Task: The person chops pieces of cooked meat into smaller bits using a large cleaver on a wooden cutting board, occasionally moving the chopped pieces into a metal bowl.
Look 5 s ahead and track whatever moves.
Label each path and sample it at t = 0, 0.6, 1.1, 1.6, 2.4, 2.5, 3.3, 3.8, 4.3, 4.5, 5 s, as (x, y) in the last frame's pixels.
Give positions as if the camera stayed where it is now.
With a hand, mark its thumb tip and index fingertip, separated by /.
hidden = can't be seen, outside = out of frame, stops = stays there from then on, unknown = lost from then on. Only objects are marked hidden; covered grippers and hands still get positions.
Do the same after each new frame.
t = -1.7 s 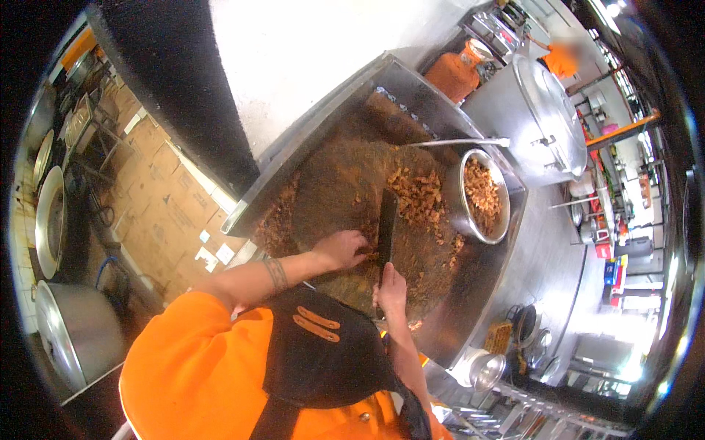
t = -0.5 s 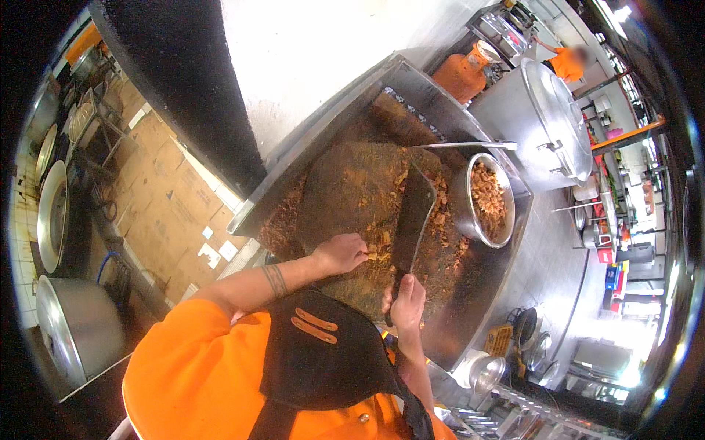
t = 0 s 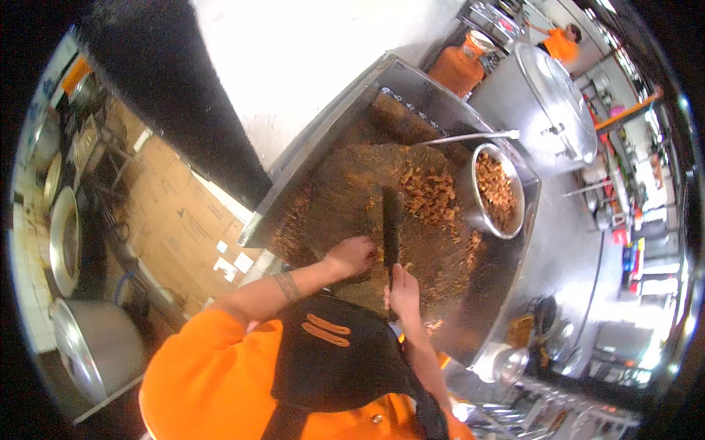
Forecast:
large cleaver: (391, 234) (440, 282) (429, 228) (419, 222) (445, 282) stops
left hand: (374, 259)/(372, 252) (386, 251)/(400, 226) (382, 246)/(380, 236) (359, 242)/(358, 225) (430, 256)/(443, 224) (431, 235)/(442, 199) (421, 205)/(426, 181) (409, 208)/(418, 201) (408, 203)/(409, 201) (403, 176)/(406, 180) (367, 135)/(373, 119)
right hand: (401, 263)/(392, 281) (441, 308)/(423, 316) (428, 275)/(419, 290) (421, 259)/(412, 280) (441, 310)/(421, 320) (437, 307)/(419, 319) stops

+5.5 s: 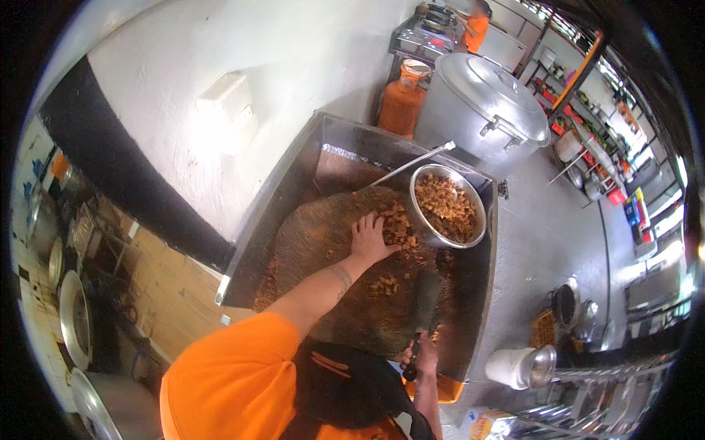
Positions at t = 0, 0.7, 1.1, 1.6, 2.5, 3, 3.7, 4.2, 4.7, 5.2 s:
large cleaver: (425, 305) (422, 301) (390, 245) (371, 253) (367, 260) (369, 261) (363, 253) (356, 259) (351, 271) (361, 262)
pile of cooked meat pieces: (394, 228) (360, 281) (349, 282) (363, 281) (367, 281) (359, 287) (364, 287) (360, 291) (353, 294) (360, 288)
left hand: (398, 247)/(381, 219) (357, 289)/(357, 276) (343, 293)/(340, 268) (349, 291)/(352, 277) (356, 281)/(353, 268) (340, 290)/(340, 276) (348, 290)/(349, 278) (346, 291)/(344, 281) (341, 302)/(338, 290) (348, 297)/(344, 290)
right hand: (427, 330)/(412, 343) (421, 326)/(412, 342) (390, 294)/(383, 308) (379, 289)/(378, 306) (379, 285)/(379, 303) (378, 293)/(379, 311) (373, 286)/(375, 306) (367, 287)/(369, 303) (367, 294)/(367, 311) (372, 294)/(371, 312)

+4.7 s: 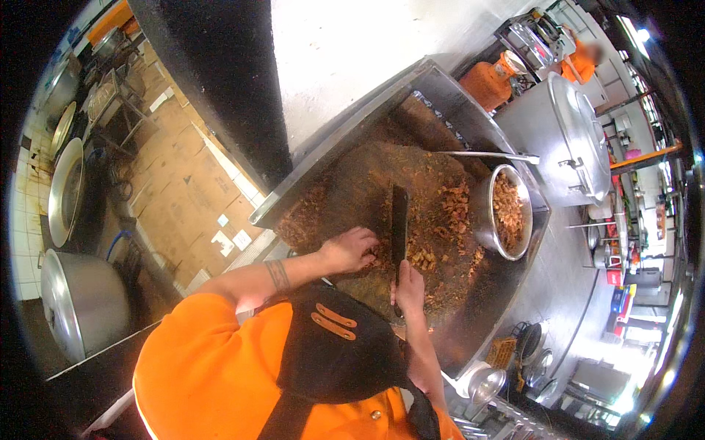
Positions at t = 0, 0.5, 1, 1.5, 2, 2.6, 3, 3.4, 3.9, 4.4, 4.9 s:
large cleaver: (399, 231) (415, 228) (400, 230) (391, 229) (417, 240) (413, 235) (407, 234) (396, 232) (399, 227) (394, 228) (390, 243)
pile of cooked meat pieces: (383, 251) (392, 248) (384, 249) (406, 249) (393, 245) (389, 256) (387, 257) (411, 251) stops
left hand: (374, 258)/(375, 244) (382, 255)/(379, 245) (375, 252)/(375, 247) (370, 258)/(371, 243) (377, 255)/(385, 228) (372, 255)/(377, 247) (369, 251)/(371, 244) (369, 254)/(371, 249) (369, 253)/(372, 248) (367, 251)/(370, 246) (371, 277)/(368, 263)
right hand: (407, 262)/(397, 278) (413, 264)/(402, 281) (401, 264)/(392, 278) (400, 263)/(389, 277) (415, 273)/(403, 288) (412, 271)/(401, 289) (404, 271)/(395, 284) (400, 266)/(392, 282) (400, 261)/(391, 277) (397, 259)/(387, 275) (398, 277)/(392, 293)

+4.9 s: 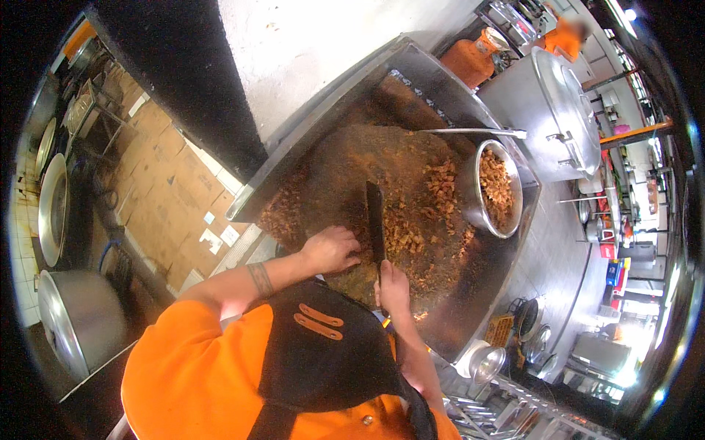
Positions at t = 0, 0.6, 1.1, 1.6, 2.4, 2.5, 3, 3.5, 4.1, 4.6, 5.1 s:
large cleaver: (376, 228) (403, 238) (383, 241) (417, 231) (418, 251) (412, 254) (351, 242) (401, 215) (385, 214) (420, 253) (431, 291)
pile of cooked meat pieces: (398, 239) (378, 236) (404, 236) (385, 227) (388, 235) (386, 236) (390, 235) (410, 225) stops
left hand: (359, 264)/(355, 250) (360, 265)/(361, 236) (368, 283)/(364, 222) (370, 279)/(363, 216) (410, 195)/(413, 181) (403, 191)/(405, 177) (340, 199)/(339, 180) (368, 242)/(367, 231) (363, 242)/(364, 234) (387, 245)/(390, 234) (445, 211)/(450, 159)
right hand: (387, 263)/(381, 280) (404, 276)/(397, 293) (392, 276)/(392, 283) (416, 270)/(405, 283) (415, 284)/(412, 295) (411, 282)/(408, 293) (374, 281)/(376, 293) (399, 258)/(392, 267) (386, 250)/(381, 265) (419, 286)/(399, 303) (424, 316)/(402, 322)

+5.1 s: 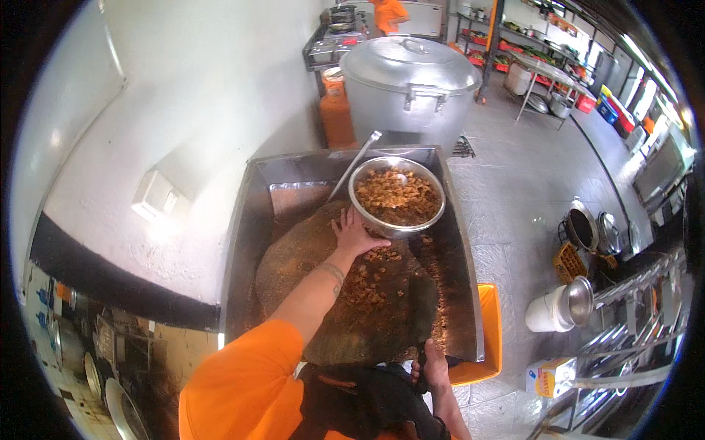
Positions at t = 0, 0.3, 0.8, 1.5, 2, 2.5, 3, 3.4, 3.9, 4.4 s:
large cleaver: (422, 313) (420, 313) (422, 313) (423, 313) (423, 314) (422, 309) (417, 299) (415, 301) (417, 302) (380, 287)
pile of cooked meat pieces: (367, 277) (363, 262) (367, 268) (366, 271) (352, 274) (347, 284) (326, 299) (351, 282) (368, 294) (345, 280)
left hand: (387, 245)/(356, 206) (374, 241)/(362, 222) (385, 246)/(369, 222) (383, 246)/(373, 229) (348, 249)/(348, 239) (323, 311)/(323, 302) (380, 317)/(347, 272) (376, 283)/(343, 247) (396, 289)/(395, 281) (373, 308)/(356, 276)
right hand: (432, 337)/(418, 355) (431, 338)/(418, 356) (435, 337)/(422, 353) (434, 337)/(419, 355) (436, 336)/(424, 354) (434, 330)/(422, 349) (428, 321)/(419, 340) (423, 324)/(417, 342) (426, 326)/(418, 344) (388, 313)/(400, 322)

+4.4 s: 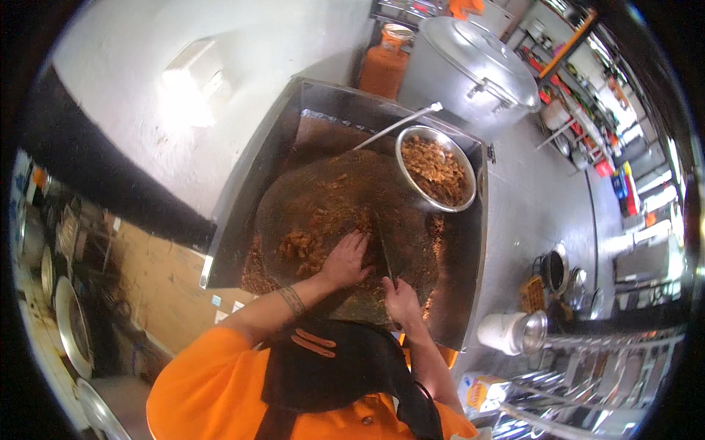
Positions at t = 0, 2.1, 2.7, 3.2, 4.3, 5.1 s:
large cleaver: (384, 251) (415, 265) (409, 244) (408, 250) (461, 182) (391, 239)
pile of cooked meat pieces: (355, 233) (381, 250) (376, 246) (372, 248) (437, 164) (431, 169)
left hand: (370, 269)/(364, 232) (388, 270)/(380, 229) (359, 226)/(334, 205) (370, 285)/(340, 233) (442, 132)/(434, 133) (329, 265)/(324, 225)
right hand: (386, 279)/(391, 291) (422, 293)/(407, 308) (414, 270)/(408, 289) (413, 274)/(407, 294) (456, 216)/(441, 234) (392, 265)/(394, 281)

